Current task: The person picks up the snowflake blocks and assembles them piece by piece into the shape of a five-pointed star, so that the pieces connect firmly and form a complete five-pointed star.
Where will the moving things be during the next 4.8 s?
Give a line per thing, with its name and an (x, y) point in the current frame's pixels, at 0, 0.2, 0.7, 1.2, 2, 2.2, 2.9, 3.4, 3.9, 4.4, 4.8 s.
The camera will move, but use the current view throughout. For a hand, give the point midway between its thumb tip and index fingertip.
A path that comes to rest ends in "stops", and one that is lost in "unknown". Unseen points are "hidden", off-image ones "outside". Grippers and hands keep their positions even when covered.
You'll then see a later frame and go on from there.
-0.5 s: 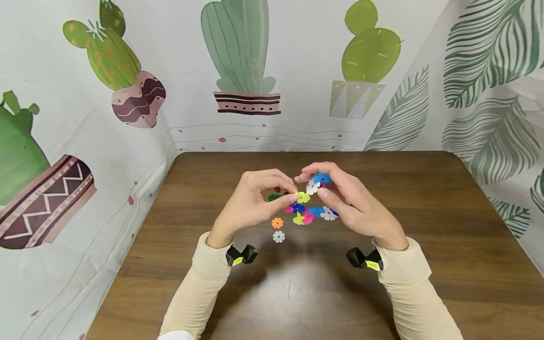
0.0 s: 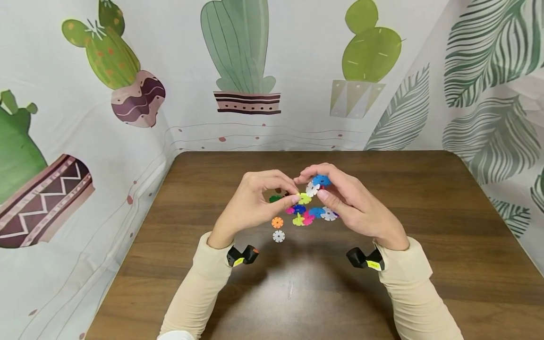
large multicolored snowflake block assembly: (304, 211) (303, 211) (303, 209) (304, 207) (306, 201) (304, 201) (302, 200) (305, 209) (307, 211) (296, 203) (297, 210)
blue, white and red snowflake cluster: (318, 185) (318, 186) (315, 186) (317, 186) (317, 184) (317, 184) (316, 187) (314, 188) (307, 196) (280, 183) (282, 186)
left hand: (300, 200) (299, 200) (300, 199) (302, 198) (302, 194) (302, 195) (300, 195) (301, 190) (304, 197) (275, 183) (275, 186)
right hand: (311, 187) (309, 187) (307, 185) (308, 185) (310, 186) (309, 185) (326, 181) (323, 190) (316, 194) (310, 179) (285, 215)

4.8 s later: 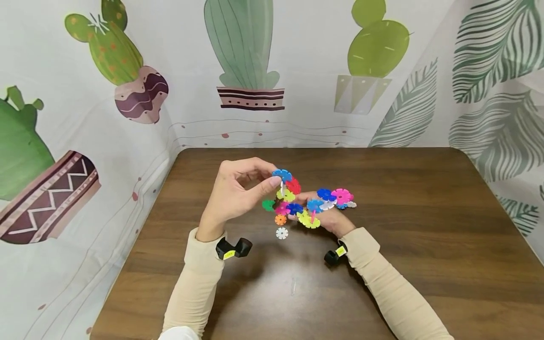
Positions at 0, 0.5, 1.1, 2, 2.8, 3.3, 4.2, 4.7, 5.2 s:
large multicolored snowflake block assembly: (302, 206) (303, 207) (299, 203) (302, 206) (305, 208) (306, 210) (307, 206) (312, 204) (313, 201)
blue, white and red snowflake cluster: (286, 181) (287, 183) (282, 179) (290, 183) (293, 185) (295, 187) (295, 183) stops
white snowflake block: (282, 233) (282, 233) hidden hidden (335, 174) (327, 181) (314, 190) (317, 186) (316, 184)
left hand: (280, 181) (280, 183) (277, 180) (283, 184) (286, 186) (288, 187) (289, 185) (290, 188) (294, 188)
right hand: (289, 212) (280, 223) (320, 197) (322, 195) (334, 174) (332, 178) (316, 188) (319, 184) (320, 184)

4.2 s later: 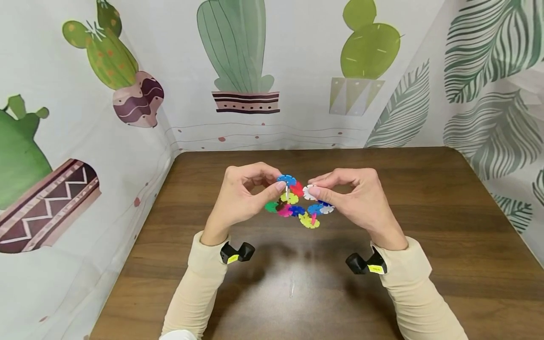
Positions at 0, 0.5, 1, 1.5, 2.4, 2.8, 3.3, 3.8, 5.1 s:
large multicolored snowflake block assembly: (303, 208) (308, 205) (309, 202) (308, 206) (312, 202) (311, 204) (306, 200) stops
blue, white and red snowflake cluster: (291, 185) (293, 185) (294, 184) (291, 186) (288, 193) (285, 194) (275, 191) (269, 187) (271, 189)
white snowflake block: (309, 192) (312, 188) (311, 186) (308, 185) (304, 190) (306, 193) (300, 187) (294, 182) (296, 186)
orange snowflake block: (316, 196) (316, 196) (316, 196) (316, 196) (316, 196) (316, 196) hidden hidden (329, 176)
left hand: (284, 187) (286, 190) (289, 190) (301, 183) (306, 193) (304, 193) (296, 190) stops
right hand: (311, 190) (314, 186) (315, 185) (314, 183) (311, 189) (313, 186) (355, 154) (371, 156) (327, 181)

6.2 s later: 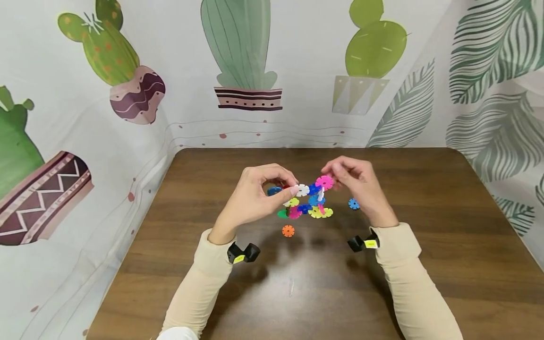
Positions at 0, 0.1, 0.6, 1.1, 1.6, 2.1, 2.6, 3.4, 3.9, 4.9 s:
large multicolored snowflake block assembly: (306, 204) (306, 204) (319, 201) (332, 189) (337, 191) (337, 191) (335, 193) (328, 197) (325, 203) (323, 202)
blue, white and red snowflake cluster: (275, 191) (276, 191) (283, 190) (304, 174) (307, 177) (307, 177) (305, 179) (291, 185) (287, 194) (287, 199)
white snowflake block: (303, 190) (303, 190) (304, 186) (324, 172) (330, 173) (329, 174) (327, 176) (321, 183) hidden hidden
orange snowflake block: (288, 231) (288, 231) (288, 231) (288, 231) (290, 231) (287, 226) (280, 182) (314, 183) (321, 191) (319, 192)
left hand: (298, 192) (298, 192) (298, 189) (293, 185) (294, 228) (291, 231) (282, 184) (309, 183) (319, 194) (320, 195)
right hand: (327, 170) (331, 174) (348, 173) (371, 162) (383, 161) (382, 161) (379, 163) (367, 167) (356, 173) (347, 178)

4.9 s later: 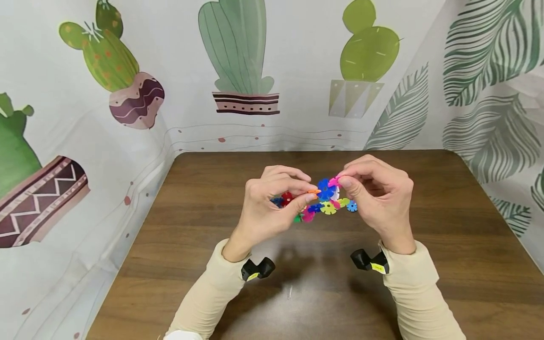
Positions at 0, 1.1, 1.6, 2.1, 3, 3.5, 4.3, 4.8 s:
large multicolored snowflake block assembly: (318, 203) (316, 189) (313, 188) (313, 188) stops
blue, white and red snowflake cluster: (283, 200) (284, 175) (280, 174) stops
orange snowflake block: (314, 192) (323, 172) stops
blue, pink and white snowflake cluster: (353, 206) (353, 206) (353, 206) (353, 206) (353, 206) (353, 206) (350, 205) (354, 188)
left hand: (316, 196) (301, 181) (295, 180) stops
right hand: (341, 179) (362, 160) (364, 161) (365, 161) (376, 157) (369, 181) (343, 208) (351, 185)

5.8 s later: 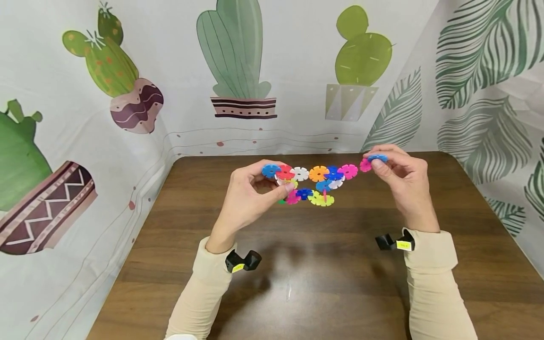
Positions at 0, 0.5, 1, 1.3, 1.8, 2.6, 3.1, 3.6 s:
large multicolored snowflake block assembly: (307, 189) (310, 192) (311, 196) (313, 199) (314, 201) (311, 202) stops
blue, white and red snowflake cluster: (278, 174) (282, 175) (285, 178) (289, 181) (291, 183) stops
white snowflake block: (300, 174) (304, 176) (307, 181) (311, 184) (313, 187) (311, 187) stops
orange snowflake block: (319, 174) (322, 176) (325, 183) (329, 187) (328, 192) (327, 195) (322, 197) (321, 197)
blue, pink and white snowflake cluster: (372, 162) (375, 163) (379, 161) (366, 170) (344, 178) (335, 181) (348, 176) (332, 183)
left hand: (292, 180) (294, 182) (298, 187) (301, 191) stops
right hand: (371, 159) (377, 158) (382, 155) (369, 165) (348, 173) (340, 177) (354, 171) (341, 178)

